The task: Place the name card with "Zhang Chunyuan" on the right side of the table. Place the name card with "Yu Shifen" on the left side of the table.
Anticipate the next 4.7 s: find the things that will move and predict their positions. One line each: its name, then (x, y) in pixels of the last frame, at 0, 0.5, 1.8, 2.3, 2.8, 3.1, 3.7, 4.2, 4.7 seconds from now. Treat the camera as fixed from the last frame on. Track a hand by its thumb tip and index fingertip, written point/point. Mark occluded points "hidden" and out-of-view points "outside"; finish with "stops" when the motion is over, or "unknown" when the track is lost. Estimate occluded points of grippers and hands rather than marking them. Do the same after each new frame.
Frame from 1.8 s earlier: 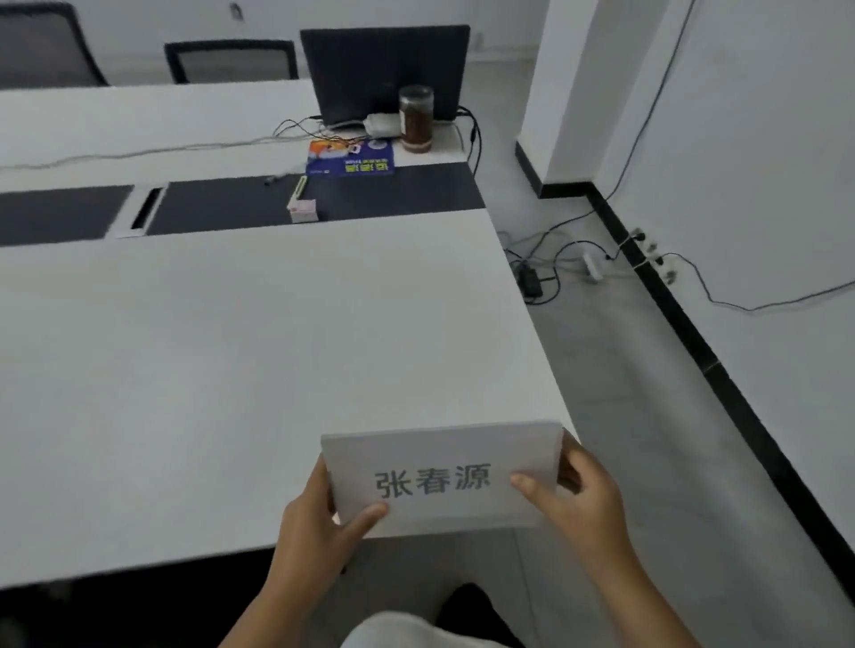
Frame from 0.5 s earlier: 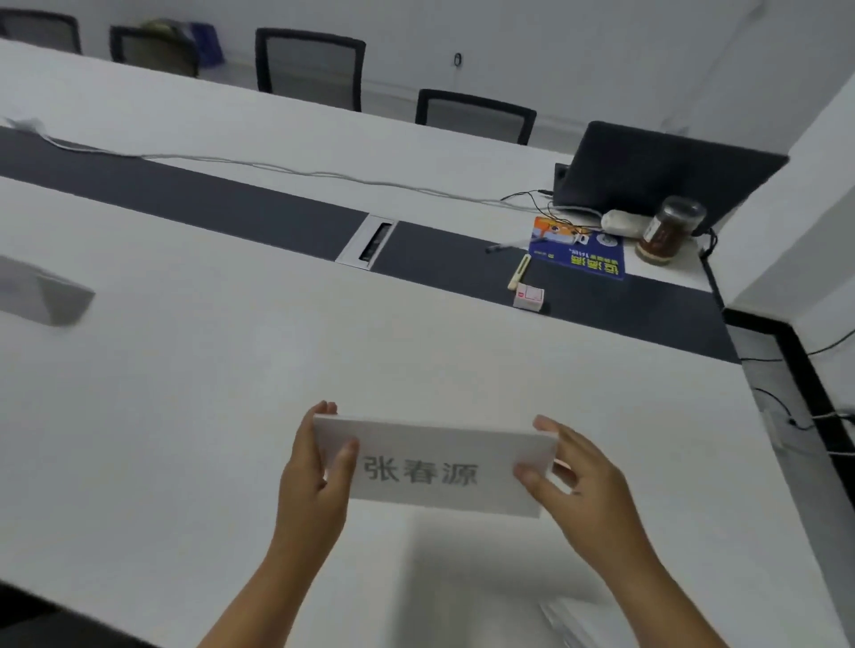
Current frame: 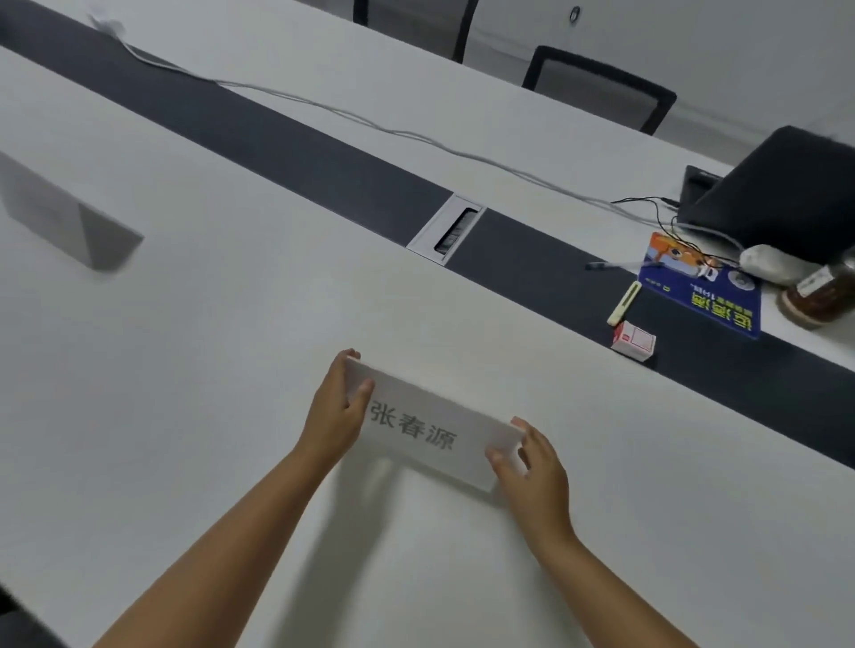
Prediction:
Zhang Chunyuan name card: (427, 425) (411, 426) (405, 431) stops
left hand: (371, 374)/(359, 347) (353, 422)/(336, 391) (408, 577)/(365, 529) outside outside unknown
right hand: (488, 448)/(504, 417) (446, 483)/(485, 436) (631, 562)/(630, 515) outside outside unknown

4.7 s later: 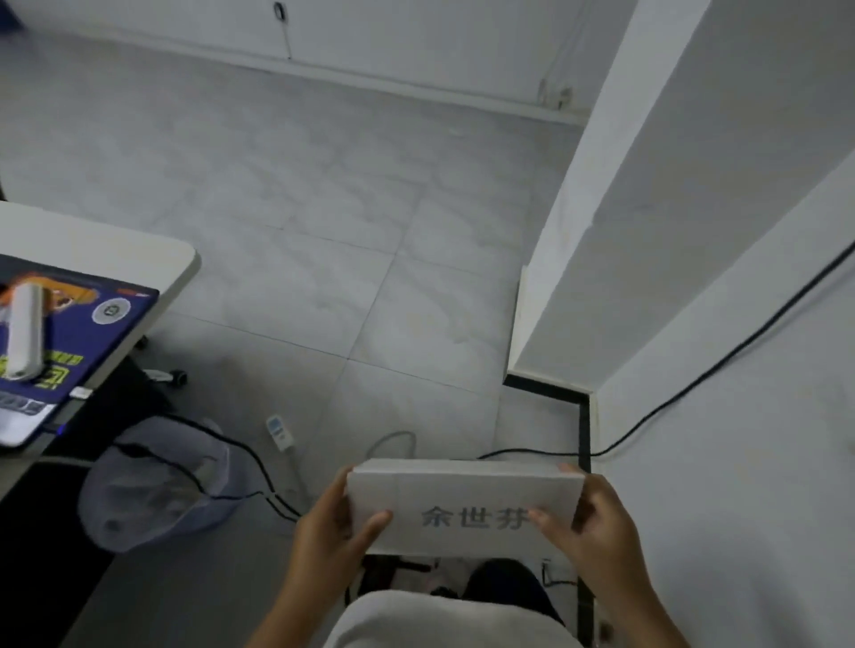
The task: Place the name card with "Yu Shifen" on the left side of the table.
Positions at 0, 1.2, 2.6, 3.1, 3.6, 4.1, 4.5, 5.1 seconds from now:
Yu Shifen name card: (465, 510) (251, 99) outside outside outside outside outside outside
left hand: (383, 510)/(365, 468) (232, 119)/(206, 111) outside outside outside outside outside outside
right hand: (528, 516)/(546, 472) (284, 122)/(274, 102) outside outside outside outside outside outside

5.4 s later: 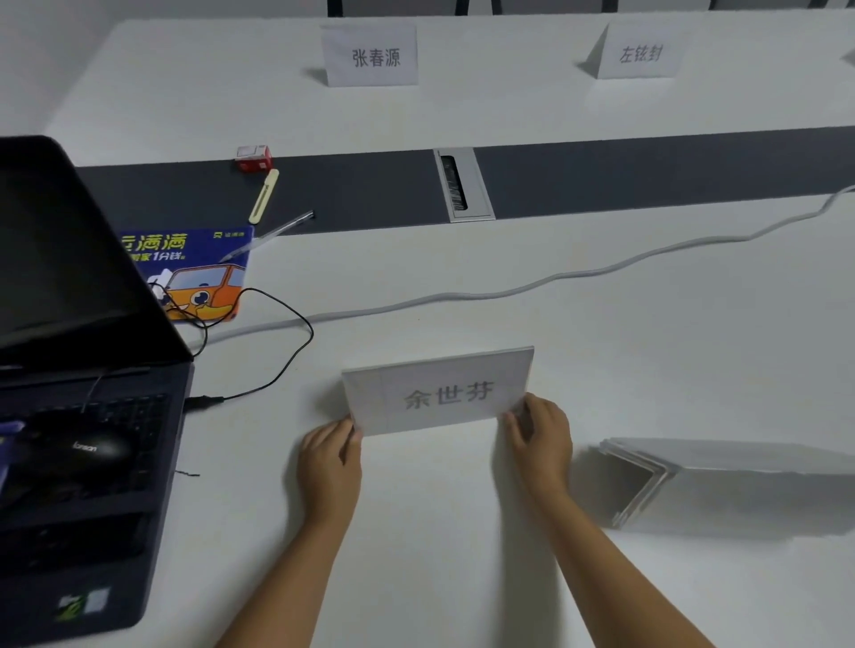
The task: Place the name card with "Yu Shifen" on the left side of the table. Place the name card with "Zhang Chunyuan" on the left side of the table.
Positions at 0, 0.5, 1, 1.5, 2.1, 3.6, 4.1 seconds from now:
Yu Shifen name card: (440, 391) (438, 387) (435, 385) (425, 384) (421, 382) (464, 390) (464, 390)
Zhang Chunyuan name card: (748, 488) (748, 488) (748, 488) (748, 488) (748, 488) (642, 481) (726, 418)
left hand: (355, 426)/(355, 439) (351, 424)/(351, 420) (348, 426)/(351, 424) (341, 423)/(344, 419) (344, 429)/(341, 417) (657, 512)/(642, 465) outside/(751, 380)
right hand: (508, 415)/(512, 414) (506, 412)/(513, 419) (506, 410)/(516, 423) (501, 412)/(505, 408) (501, 411)/(506, 405) (808, 502)/(801, 424) outside

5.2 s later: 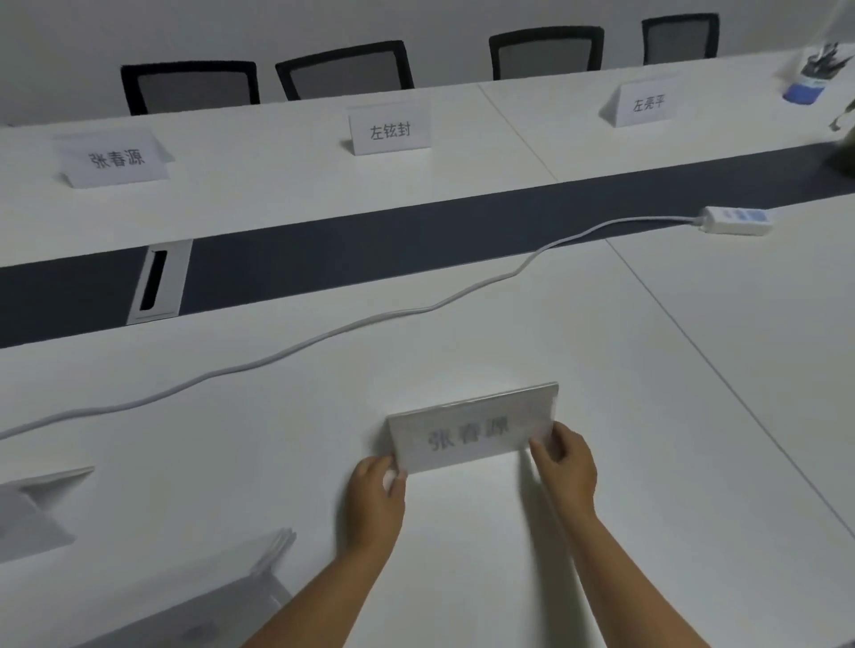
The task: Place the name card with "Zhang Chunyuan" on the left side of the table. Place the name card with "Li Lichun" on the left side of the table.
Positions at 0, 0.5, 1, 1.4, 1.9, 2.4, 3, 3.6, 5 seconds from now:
Zhang Chunyuan name card: (473, 429) (463, 421) (470, 412) (472, 408) (478, 391) stops
Li Lichun name card: (180, 612) (180, 612) (180, 612) (180, 612) (180, 612) (228, 595) outside outside outside
left hand: (400, 476)/(391, 466) (395, 465)/(395, 470) (402, 447)/(393, 446) (411, 469)/(401, 466) (369, 587)/(374, 549) outside outside outside outside
right hand: (529, 436)/(533, 436) (528, 430)/(534, 417) (534, 422)/(544, 421) (536, 419)/(544, 411) (490, 512)/(492, 491) (235, 628)/(271, 533) outside unknown

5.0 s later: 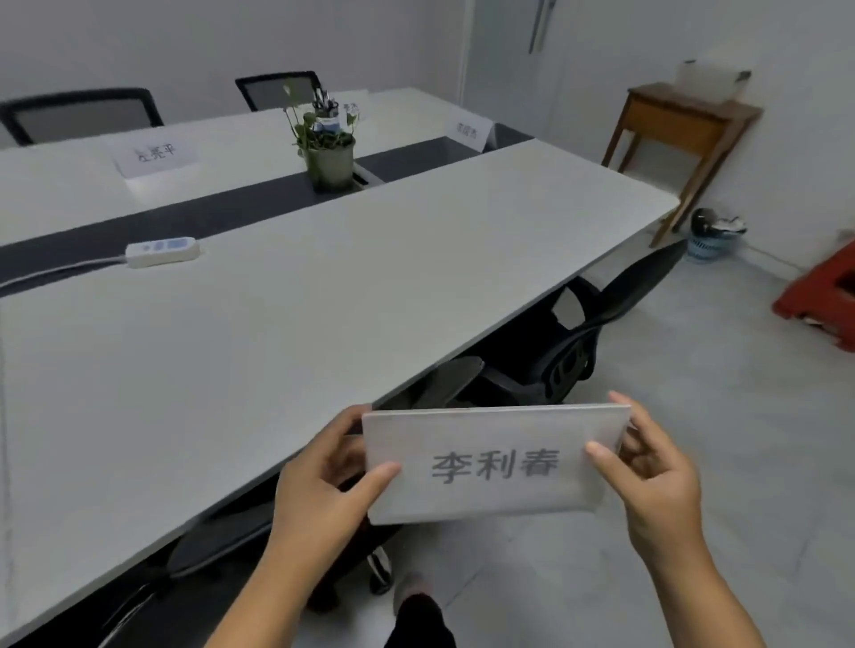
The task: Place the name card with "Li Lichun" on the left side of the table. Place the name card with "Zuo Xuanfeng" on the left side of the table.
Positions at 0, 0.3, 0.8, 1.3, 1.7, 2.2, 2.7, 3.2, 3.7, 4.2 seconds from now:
Li Lichun name card: (492, 464) (467, 318) (431, 307) (435, 283) (340, 250) (264, 320) (260, 314) (252, 311) (240, 308) (240, 308)
left hand: (395, 456)/(385, 411) (395, 297)/(390, 257) (386, 280)/(375, 266) (397, 239)/(379, 248) (294, 236)/(280, 212) (224, 299)/(180, 297) (223, 325)/(194, 324) (216, 318)/(199, 319) (259, 345)/(229, 347) (393, 284)/(366, 272)
right hand: (583, 436)/(599, 392) (527, 284)/(534, 243) (460, 262)/(458, 244) (457, 240)/(454, 215) (367, 183)/(363, 167) (294, 281)/(296, 263) (294, 283)/(305, 289) (299, 291)/(303, 284) (314, 312)/(314, 302) (458, 270)/(461, 261)

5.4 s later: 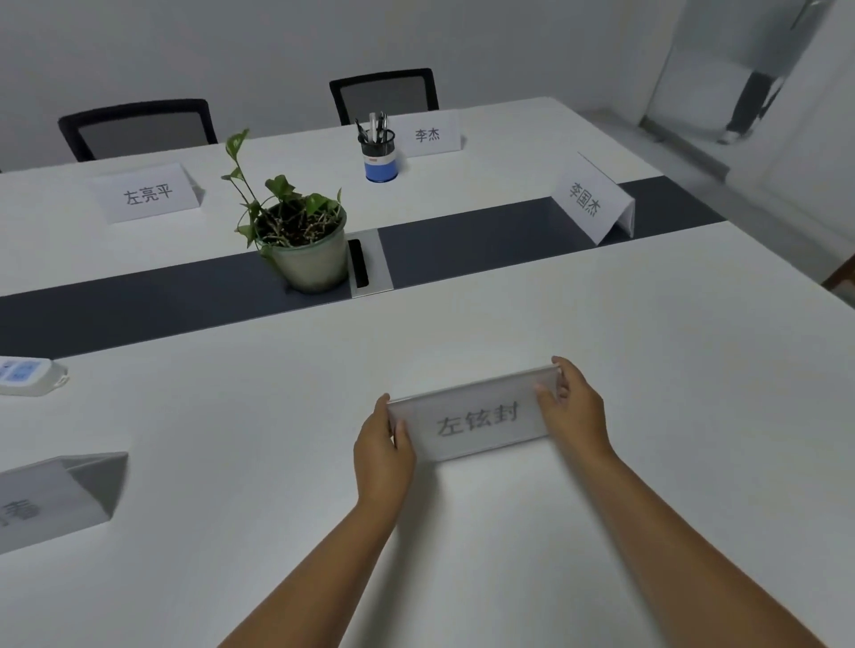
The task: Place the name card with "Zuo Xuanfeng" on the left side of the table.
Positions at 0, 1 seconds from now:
Zuo Xuanfeng name card: (477, 415) (504, 375)
left hand: (397, 418)/(386, 389) (461, 418)/(467, 425)
right hand: (539, 384)/(548, 358) (569, 382)/(586, 363)

